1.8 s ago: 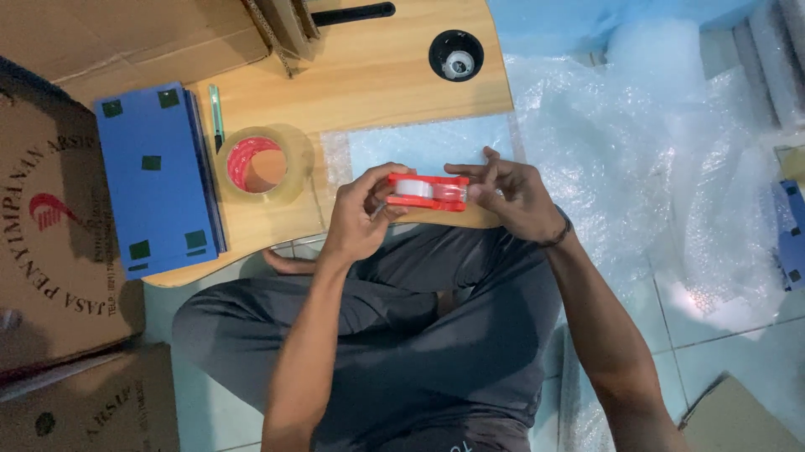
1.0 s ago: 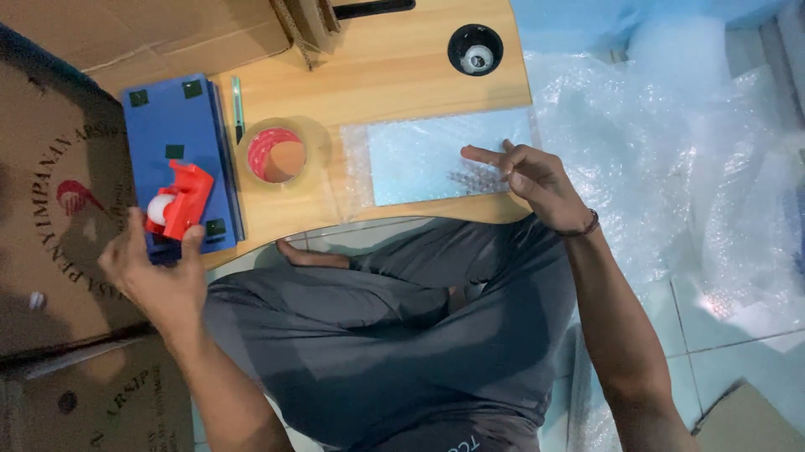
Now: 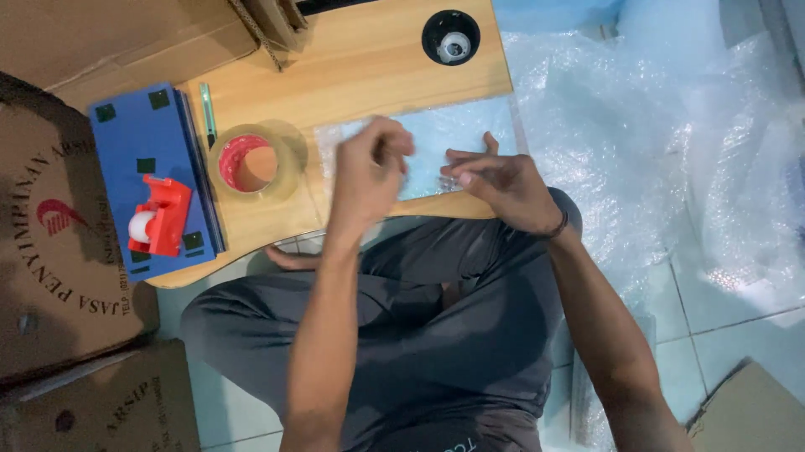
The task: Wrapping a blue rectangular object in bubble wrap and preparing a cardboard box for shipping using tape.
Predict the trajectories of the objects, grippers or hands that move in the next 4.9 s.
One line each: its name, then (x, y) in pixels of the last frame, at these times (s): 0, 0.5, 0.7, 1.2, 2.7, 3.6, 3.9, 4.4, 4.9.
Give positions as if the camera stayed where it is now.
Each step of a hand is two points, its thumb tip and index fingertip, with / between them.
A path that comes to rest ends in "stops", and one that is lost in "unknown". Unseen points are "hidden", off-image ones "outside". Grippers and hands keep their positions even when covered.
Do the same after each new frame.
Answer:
brown cardboard sheet with green print: (138, 38) (138, 38) (138, 38) (138, 38) (138, 38) (138, 38) (138, 38) (138, 38) (116, 38)
strip of clear tape: (444, 170) (424, 160) (424, 158) (438, 165) hidden hidden hidden hidden hidden
left hand: (397, 134)/(409, 146) (407, 151)/(410, 148) (411, 150)/(412, 156) (428, 157)/(429, 161) (422, 183)/(425, 164) (369, 173)/(344, 139) (339, 173)/(313, 142) outside outside
right hand: (458, 177)/(453, 177) (432, 185)/(434, 156) (431, 185)/(436, 157) (435, 177)/(436, 162) (449, 170)/(455, 168) (524, 130)/(535, 135) (514, 124)/(539, 101) (198, 70)/(204, 55) outside

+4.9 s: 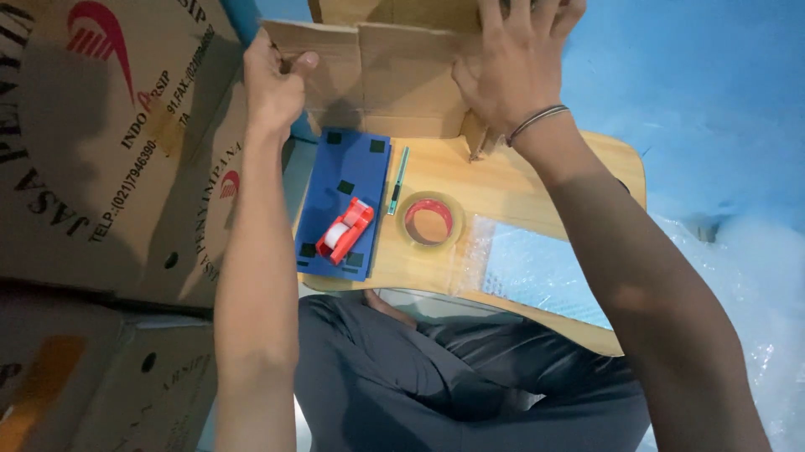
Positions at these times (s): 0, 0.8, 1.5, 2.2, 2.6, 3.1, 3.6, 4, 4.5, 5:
bubble-wrapped light blue rectangular object: (538, 274) (538, 274) (538, 274) (538, 274) (564, 272) (564, 318) (621, 306) (607, 275) (592, 274) (576, 274)
brown cardboard sheet with green print: (377, 78) (351, 42) (519, 148) (683, 215) (731, 235) (753, 239) (621, 203) (604, 213) (617, 237) (617, 237)
left hand: (310, 61)/(299, 27) outside (422, 123)/(399, 111) (526, 292)/(576, 216) (550, 331)/(591, 240) (532, 364)/(599, 296) (558, 367)/(642, 275) (574, 329)/(617, 261) (562, 324)/(593, 263) (554, 324)/(590, 262)
right hand: (461, 53)/outside (472, 60)/(509, 21) (705, 168)/(688, 159) (790, 291)/(768, 289) outside outside (707, 311)/(706, 292) (742, 302)/(698, 317) (700, 322)/(713, 301) (597, 371)/(639, 314)

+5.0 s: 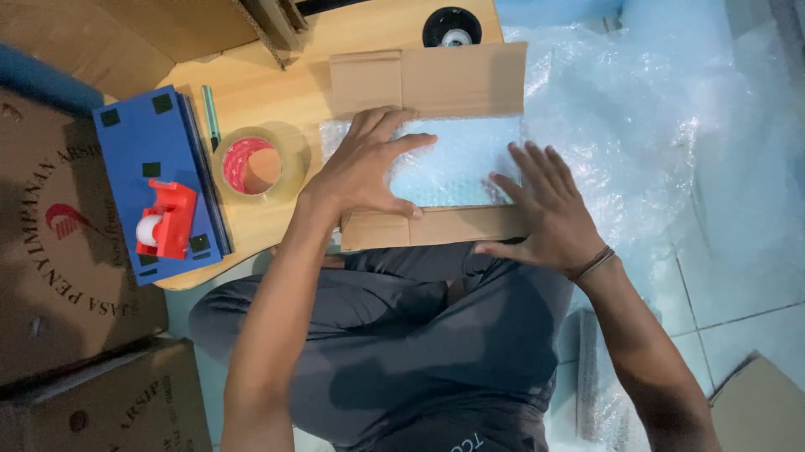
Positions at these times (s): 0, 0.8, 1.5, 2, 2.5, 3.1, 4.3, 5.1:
bubble-wrapped light blue rectangular object: (434, 161) (426, 170) (429, 165) (440, 156) (406, 159) (400, 158) (404, 164) (413, 142)
brown cardboard sheet with green print: (431, 107) (429, 114) (426, 109) (440, 100) (397, 107) (391, 110) (403, 109) (421, 180)
left hand: (417, 222)/(430, 143) (339, 234)/(326, 228) (333, 252)/(336, 256) (345, 243)/(342, 242) (359, 267)/(354, 253) (379, 241)/(383, 203) (372, 232)/(363, 204) (378, 186)/(369, 168)
right hand: (476, 247)/(488, 175) (357, 292)/(334, 211) (362, 256)/(327, 199) (362, 246)/(337, 185) (345, 265)/(325, 223) (465, 227)/(460, 188) (468, 227)/(454, 190) (469, 180)/(466, 145)

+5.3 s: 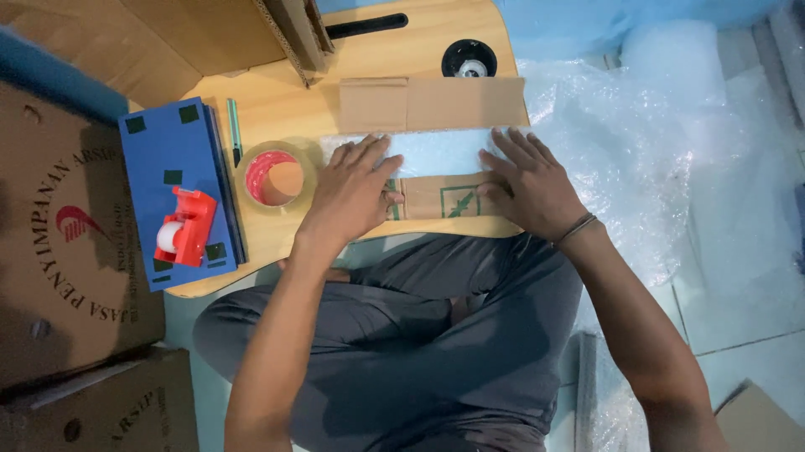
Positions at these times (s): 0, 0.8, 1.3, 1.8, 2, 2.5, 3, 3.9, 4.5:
brown cardboard sheet with green print: (435, 192) (433, 195) (427, 186) (428, 173) (429, 167) (432, 160) (436, 163) (431, 161) (427, 161)
left hand: (398, 196)/(398, 164) (397, 203)/(395, 165) (388, 194)/(413, 69) (391, 182)/(405, 59) (401, 182)/(399, 121) (401, 169)/(398, 147) (423, 186)/(405, 136) (417, 175)/(401, 146) (421, 174)/(402, 144)
right hand: (482, 190)/(480, 154) (416, 178)/(447, 88) (419, 186)/(438, 78) (418, 177)/(445, 75) (428, 171)/(450, 120) (444, 200)/(453, 142) (455, 189)/(467, 131) (465, 164)/(505, 104) (454, 166)/(458, 133)

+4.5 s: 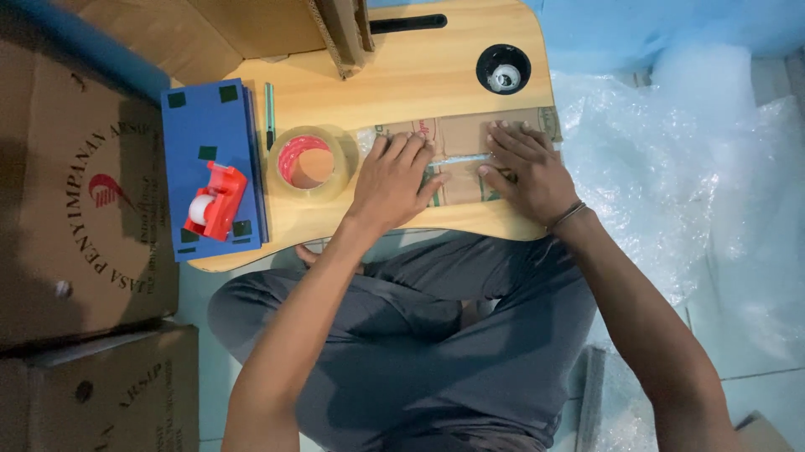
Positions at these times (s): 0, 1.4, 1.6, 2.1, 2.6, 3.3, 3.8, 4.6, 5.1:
red tape dispenser: (216, 201) (220, 200) (355, 204) (459, 173) (473, 153) (455, 151) (462, 164) (453, 164) (438, 158)
bubble-wrapped light blue rectangular object: (458, 159) (485, 155) stops
brown cardboard sheet with green print: (463, 163) (476, 153) stops
left hand: (449, 176)/(431, 145) (250, 208)/(208, 190) (379, 216)/(350, 181) (447, 198)/(464, 163) (455, 175)/(472, 150) (421, 182)/(450, 144) (424, 187)/(452, 160) (444, 190)/(455, 154) (427, 183)/(443, 146)
right hand: (480, 171)/(487, 139) (479, 175)/(482, 154) (480, 177)/(490, 147) (480, 171)/(482, 163) (476, 181)/(481, 154) (485, 175)/(493, 168) (491, 175)/(497, 180) (500, 170)/(502, 187) (502, 165)/(484, 167)

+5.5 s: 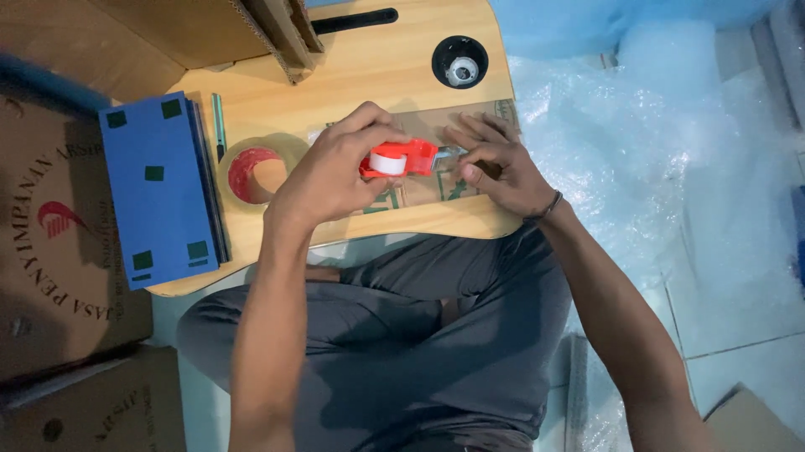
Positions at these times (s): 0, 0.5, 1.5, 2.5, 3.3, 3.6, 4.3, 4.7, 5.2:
red tape dispenser: (400, 158) (392, 165) (410, 178) (116, 242) (138, 233) (138, 233) (138, 233) (138, 233) hidden
strip of clear tape: hidden (445, 167) (460, 176) (473, 167) (476, 168) (478, 172) (409, 162) hidden hidden
left hand: (394, 184)/(409, 143) (390, 189)/(399, 149) (416, 199)/(414, 156) (146, 250)/(94, 231) (393, 212)/(397, 184) (471, 173)/(472, 144) (404, 162)/(408, 163) (389, 188)/(384, 191) (394, 178)/(394, 178)
right hand: (456, 168)/(454, 172) (455, 164)/(463, 180) (458, 166)/(462, 181) (479, 169)/(496, 177) (475, 172)/(467, 177) (482, 176)/(473, 180) (447, 194)/(464, 175) (444, 179)/(463, 160) (447, 176)/(463, 161)

